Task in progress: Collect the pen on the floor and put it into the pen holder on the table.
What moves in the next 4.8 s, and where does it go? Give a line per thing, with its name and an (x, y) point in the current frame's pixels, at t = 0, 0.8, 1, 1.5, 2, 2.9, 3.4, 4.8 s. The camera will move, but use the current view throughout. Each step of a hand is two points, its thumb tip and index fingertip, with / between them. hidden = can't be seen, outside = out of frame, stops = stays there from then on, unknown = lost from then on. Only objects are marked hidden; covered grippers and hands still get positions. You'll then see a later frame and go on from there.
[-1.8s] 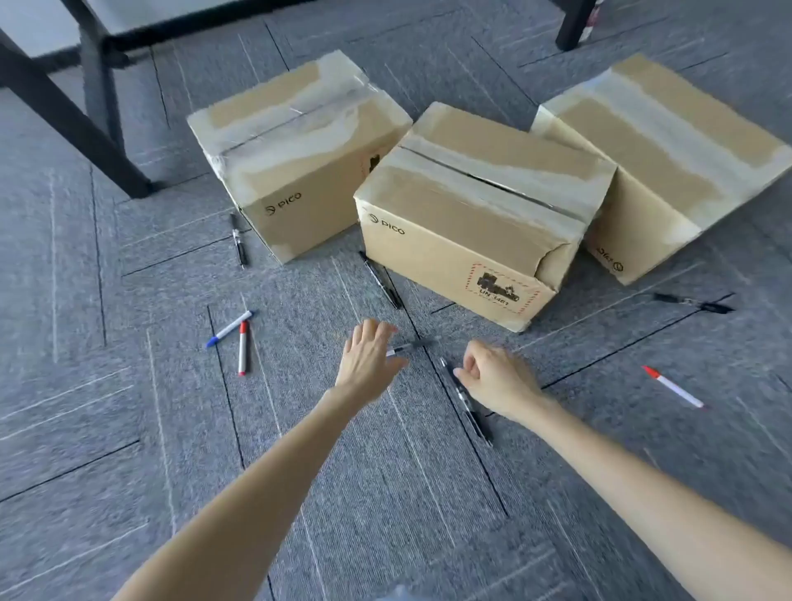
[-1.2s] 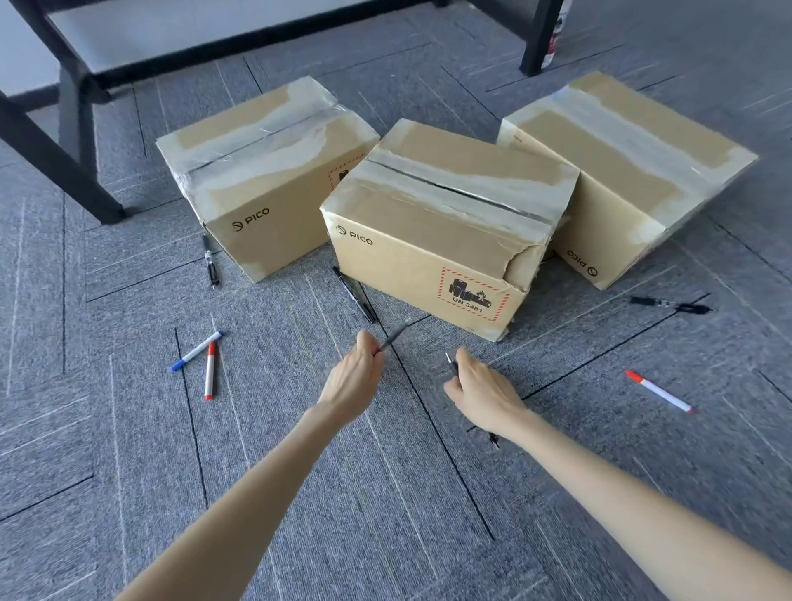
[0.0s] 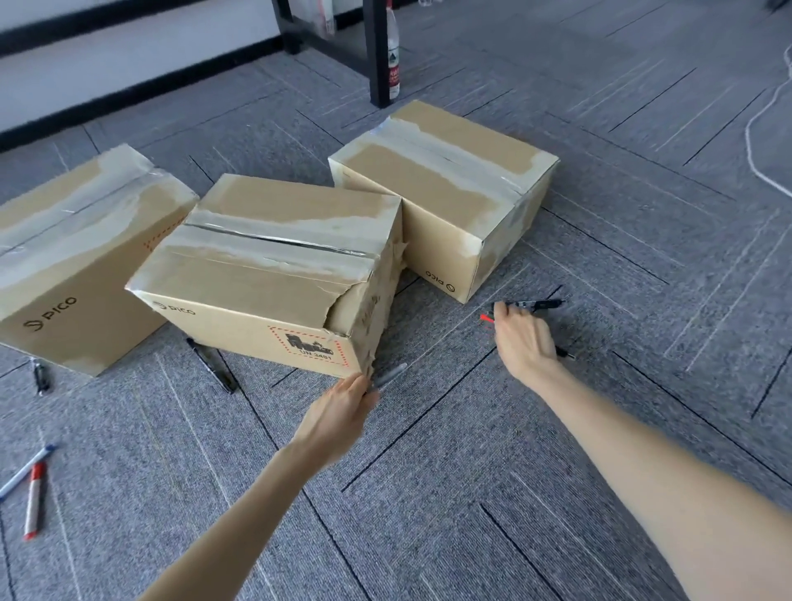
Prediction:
black pen: (385, 378) (248, 381) (210, 374) (206, 363) (172, 408) (1, 486) outside (2, 379)
black pen: (544, 347) (450, 361) (422, 379) (375, 405) (305, 422) (150, 448) hidden hidden
white marker with red cap: (497, 322) (417, 360) (379, 390) (347, 429) (257, 450) (87, 453) outside (54, 424)
black pen: (530, 304) (409, 350) (371, 371) (333, 406) (247, 429) hidden hidden hidden
black pen: (212, 366) (212, 366) (212, 366) (202, 356) (152, 444) hidden hidden hidden
white marker with red cap: (33, 499) (33, 499) (33, 499) (33, 499) (33, 499) (30, 493) outside hidden
white marker with blue cap: (25, 472) (25, 472) (25, 472) (25, 472) (25, 472) (25, 472) (25, 472) (116, 410)
left hand: (375, 392)/(371, 394) (256, 384)/(259, 404) (212, 385)/(209, 392) (220, 374)/(213, 379) (173, 422)/(186, 427) (37, 492)/(2, 509) outside (18, 390)/(5, 401)
right hand: (518, 332)/(510, 309) (424, 361)/(429, 343) (385, 380)/(392, 362) (361, 421)/(351, 393) (277, 420)/(261, 385) (119, 439)/(136, 427) (42, 459)/(61, 447) (99, 412)/(104, 422)

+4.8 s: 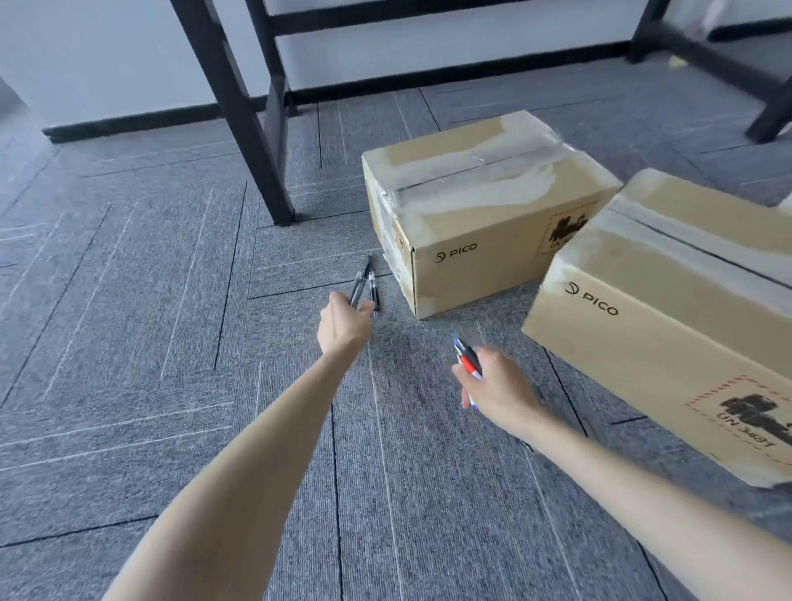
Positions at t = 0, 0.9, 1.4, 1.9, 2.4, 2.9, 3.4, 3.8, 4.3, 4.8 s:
black pen: (359, 288) (378, 307) hidden hidden hidden hidden hidden hidden outside outside
white marker with red cap: (474, 371) (547, 403) hidden hidden hidden hidden hidden hidden outside hidden
white marker with red cap: hidden (367, 318) hidden hidden hidden hidden hidden hidden outside outside
white marker with blue cap: (465, 369) (515, 365) hidden hidden hidden hidden hidden hidden outside outside
black pen: (374, 289) (371, 289) hidden hidden hidden hidden hidden hidden outside outside
left hand: (365, 303)/(350, 307) (385, 331)/(386, 344) unknown
right hand: (453, 363)/(464, 378) (504, 368)/(509, 378) unknown

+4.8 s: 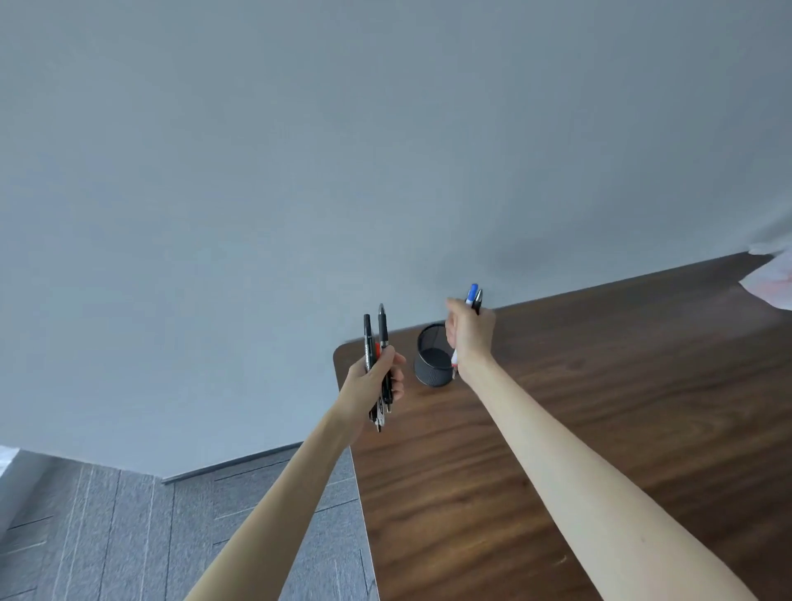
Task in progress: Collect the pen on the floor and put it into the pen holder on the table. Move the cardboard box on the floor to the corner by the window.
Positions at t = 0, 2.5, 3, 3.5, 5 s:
white marker with blue cap: (465, 320) hidden hidden (437, 367) hidden

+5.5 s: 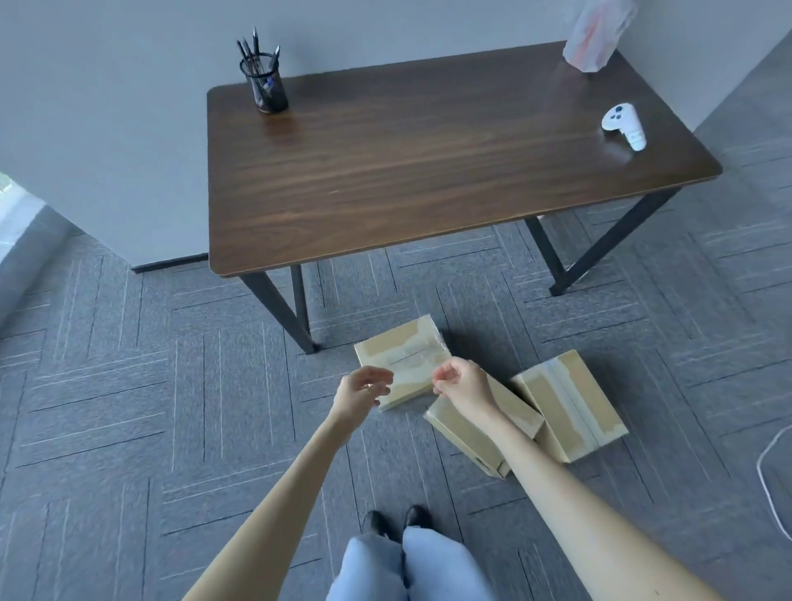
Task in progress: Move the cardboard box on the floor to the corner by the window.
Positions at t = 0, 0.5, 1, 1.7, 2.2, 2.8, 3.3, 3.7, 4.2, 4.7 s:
cardboard box with torn corner: (480, 427) (480, 427) (480, 427) (480, 431) (487, 433) (502, 417) (483, 375) (406, 346) (172, 381) outside
left hand: (382, 386)/(391, 378) (452, 413)/(463, 406) (485, 425)/(480, 416) (472, 438)/(444, 425) (489, 445)/(452, 426) (504, 435)/(463, 405) (487, 408)/(431, 364) (398, 403)/(309, 356) (74, 585)/outside unknown
right hand: (444, 387)/(437, 382) (523, 409)/(519, 405) (527, 407)/(524, 401) (509, 422)/(514, 402) (510, 431)/(517, 405) (541, 421)/(553, 387) (541, 390)/(564, 341) (474, 369)/(498, 294) (274, 399)/(298, 240) outside

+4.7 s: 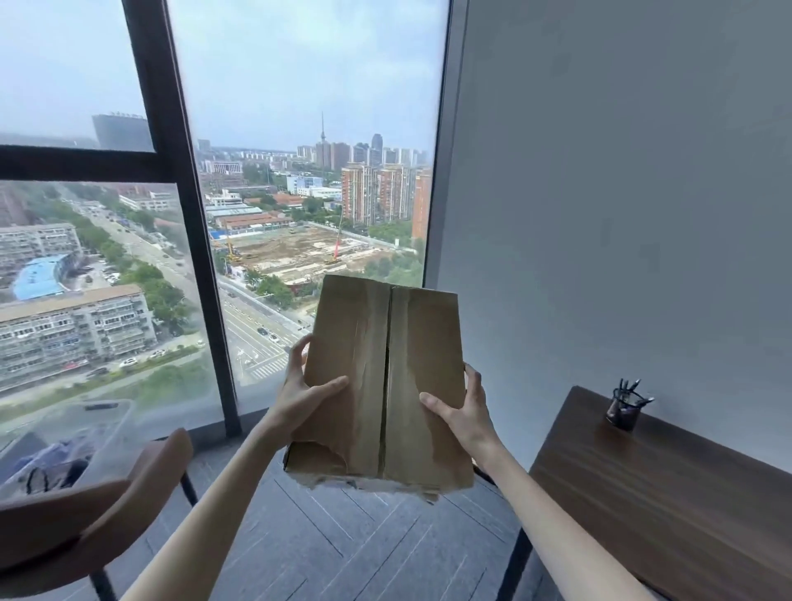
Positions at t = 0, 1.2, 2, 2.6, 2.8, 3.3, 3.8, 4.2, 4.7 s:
cardboard box with torn corner: (385, 384) (341, 285) (362, 282) (385, 319) (389, 346) (395, 389) (398, 396) (395, 394) (405, 392)
left hand: (349, 378)/(319, 334) (323, 273)/(309, 261) (351, 269)/(348, 262) (378, 307)/(376, 305) (381, 336)/(381, 331) (387, 379)/(388, 373) (388, 389)/(391, 379) (375, 402)/(388, 389) (389, 399)/(398, 387)
right hand: (421, 393)/(460, 361) (358, 275)/(376, 269) (371, 278)/(391, 279) (393, 318)/(409, 320) (396, 347)/(412, 348) (399, 389)/(414, 391) (401, 397)/(417, 396) (385, 412)/(398, 396) (406, 409)/(408, 393)

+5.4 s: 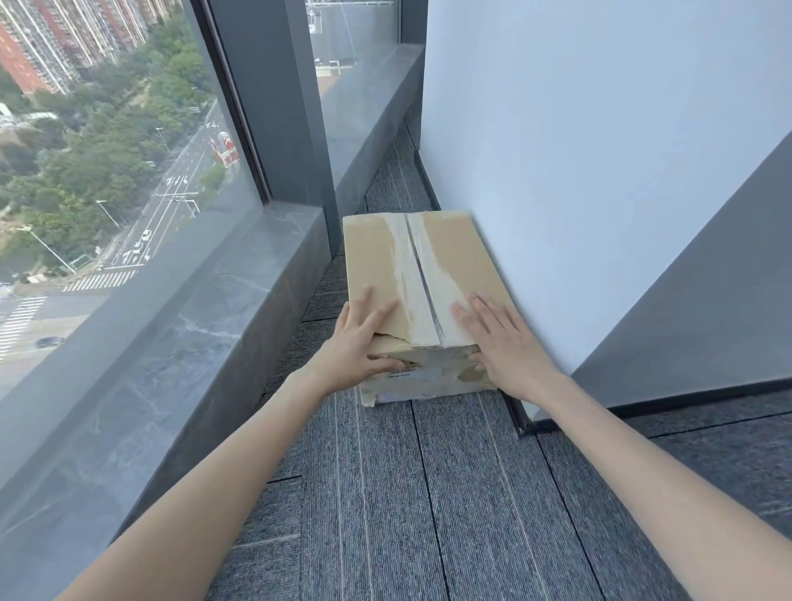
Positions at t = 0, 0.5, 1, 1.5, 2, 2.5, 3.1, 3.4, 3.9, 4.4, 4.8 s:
left hand: (404, 366)/(394, 300) (402, 356)/(396, 299) (358, 74)/(387, 88) unknown
right hand: (482, 350)/(460, 296) (479, 344)/(456, 289) (563, 2)/(527, 71) unknown

